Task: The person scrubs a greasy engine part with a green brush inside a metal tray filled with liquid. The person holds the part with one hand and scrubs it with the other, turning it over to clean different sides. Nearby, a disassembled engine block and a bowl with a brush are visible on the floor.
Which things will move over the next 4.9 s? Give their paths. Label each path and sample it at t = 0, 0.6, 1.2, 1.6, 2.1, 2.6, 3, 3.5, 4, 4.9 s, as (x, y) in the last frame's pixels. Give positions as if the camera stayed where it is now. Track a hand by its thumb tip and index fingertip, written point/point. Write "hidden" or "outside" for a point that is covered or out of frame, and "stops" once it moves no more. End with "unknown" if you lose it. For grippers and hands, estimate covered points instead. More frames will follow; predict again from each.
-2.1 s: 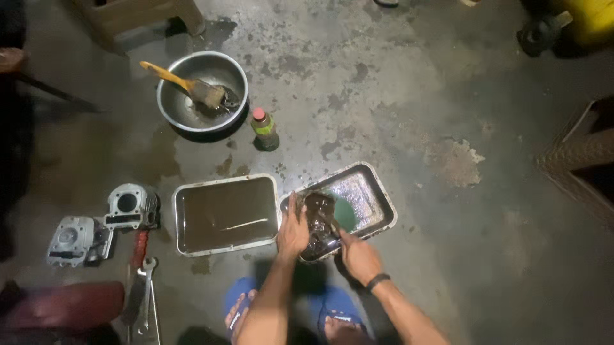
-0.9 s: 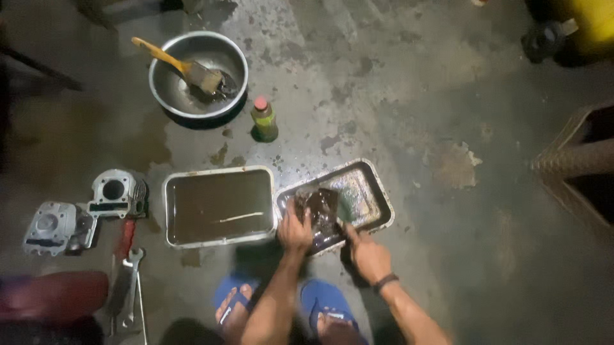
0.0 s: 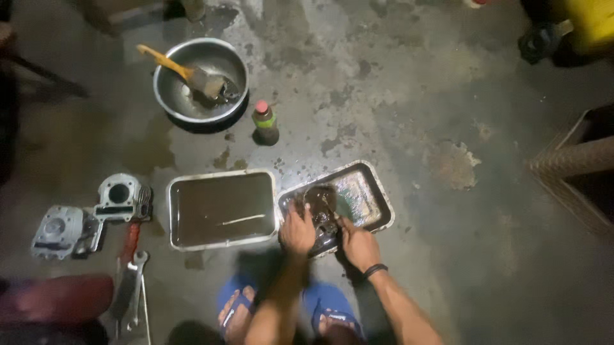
small scrubbing brush: (333, 213) (336, 226) (331, 215) (333, 216) (335, 209) (333, 213) (333, 209) (325, 201) (335, 198) (336, 196)
right hand: (346, 232)/(344, 221) (348, 239)/(342, 231) (343, 231)/(341, 221) (347, 235)/(344, 224) (343, 223)/(338, 218) (343, 229)/(340, 223) (349, 226)/(345, 220) (343, 216)/(334, 206) (357, 214)/(345, 203) (355, 211)/(348, 206)

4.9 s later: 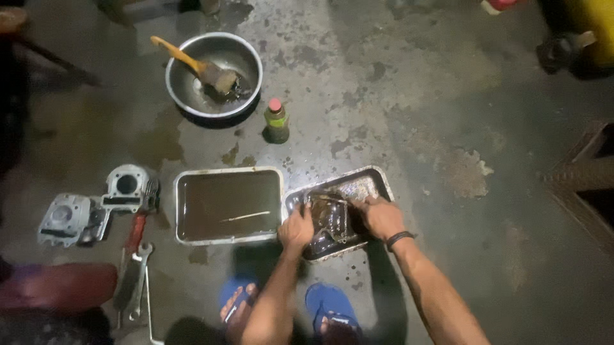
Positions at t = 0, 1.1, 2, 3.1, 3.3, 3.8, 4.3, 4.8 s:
small scrubbing brush: (345, 199) (339, 211) (349, 226) (349, 236) (363, 234) (378, 215) (367, 227) (336, 216)
left hand: (308, 205)/(302, 208) (310, 206)/(304, 208) (311, 208)/(304, 212) (314, 207)/(304, 207) (316, 220)/(306, 206) (312, 205)/(315, 198) (308, 204)/(309, 187) (308, 211)/(308, 221)
right hand: (363, 216)/(357, 210) (352, 221)/(347, 212) (365, 235)/(357, 230) (360, 244)/(356, 235) (373, 233)/(374, 228) (396, 228)/(399, 230) (377, 233)/(385, 232) (350, 235)/(343, 222)

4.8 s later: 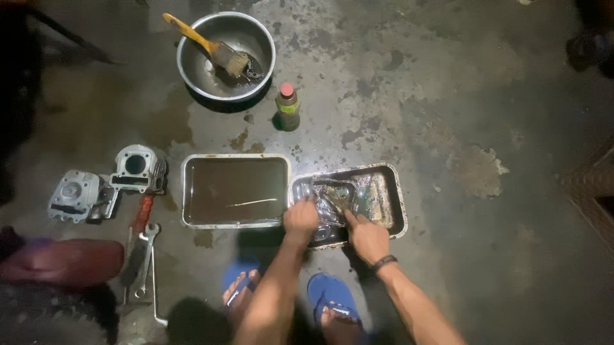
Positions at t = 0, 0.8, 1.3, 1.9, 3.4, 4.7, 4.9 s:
left hand: (311, 200)/(311, 211) (307, 211)/(310, 219) (308, 208)/(310, 216) (312, 210)/(312, 217) (318, 204)/(317, 206) (337, 190)/(334, 179) (334, 186)/(334, 180)
right hand: (351, 227)/(346, 213) (353, 234)/(344, 220) (353, 228)/(344, 217) (352, 236)/(350, 232) (356, 223)/(355, 217) stops

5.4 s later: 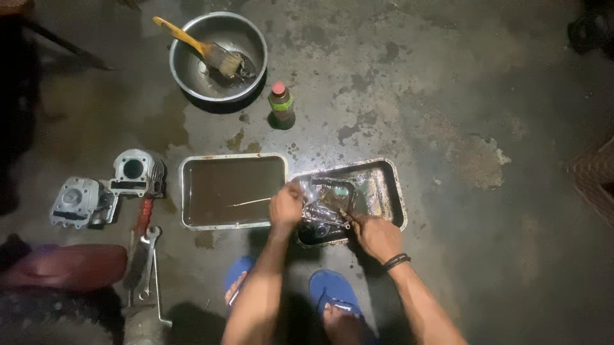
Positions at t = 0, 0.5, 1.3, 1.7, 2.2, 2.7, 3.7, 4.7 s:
small scrubbing brush: (342, 214) (347, 207) (370, 205) (348, 216) stops
left hand: (304, 197)/(304, 195) (300, 206)/(299, 207) (316, 201)/(307, 205) (311, 199)/(300, 195) (312, 206)/(306, 207) (314, 204)/(317, 203) (311, 205)/(313, 208) (312, 206)/(311, 209)
right hand: (355, 224)/(354, 222) (366, 221)/(364, 215) (393, 222)/(393, 216) (361, 225)/(363, 222) (355, 216)/(358, 216) (359, 220)/(361, 220) (358, 216)/(359, 216) (361, 217)/(366, 221)

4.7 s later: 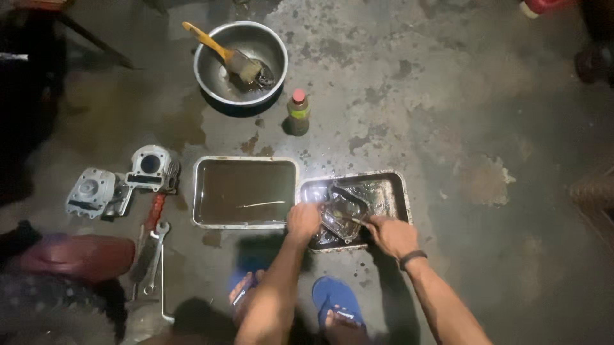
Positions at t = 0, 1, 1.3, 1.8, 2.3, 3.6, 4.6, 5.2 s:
small scrubbing brush: (356, 220) (356, 213) (353, 220) (381, 216) (379, 229) (351, 226) (348, 235) (351, 228)
left hand: (321, 211)/(319, 215) (317, 211)/(313, 215) (320, 208)/(318, 214) (335, 207)/(322, 220) (339, 188)/(338, 185) (327, 205)/(315, 195) (340, 206)/(329, 201) (327, 218)/(314, 199)
right hand: (368, 226)/(373, 230) (365, 220)/(364, 218) (363, 228)/(365, 228) (392, 233)/(392, 231) (388, 243)/(389, 241) (361, 251)/(356, 234) (361, 259)/(357, 243) (360, 253)/(358, 241)

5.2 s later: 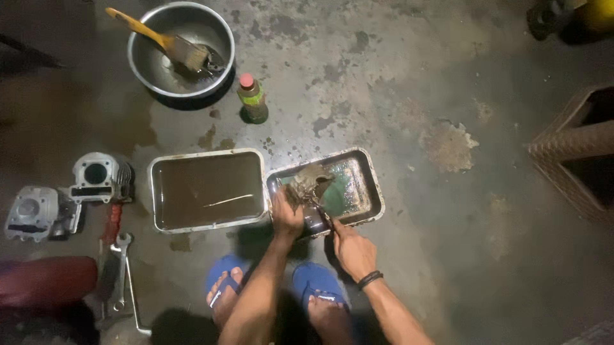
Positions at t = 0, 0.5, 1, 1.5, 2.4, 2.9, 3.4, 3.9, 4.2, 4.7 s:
small scrubbing brush: (323, 213) (320, 208) (321, 210) (317, 209) (319, 211) (319, 208) (323, 201) (327, 195) (331, 193) (334, 196)
left hand: (300, 205)/(284, 187) (295, 204)/(279, 185) (288, 201)/(277, 180) (286, 200)/(277, 181) (288, 201)/(275, 184) (286, 203)/(275, 185) (292, 199)/(278, 183) (299, 202)/(284, 183) (298, 202)/(284, 184) (306, 203)/(287, 180)
right hand: (335, 236)/(332, 224) (336, 235)/(331, 220) (341, 233)/(333, 220) (335, 227)/(327, 218) (344, 237)/(335, 224) (340, 234)/(328, 220) (334, 213)/(327, 203) (335, 215)/(327, 203) (343, 212)/(340, 206) (354, 215)/(342, 203)

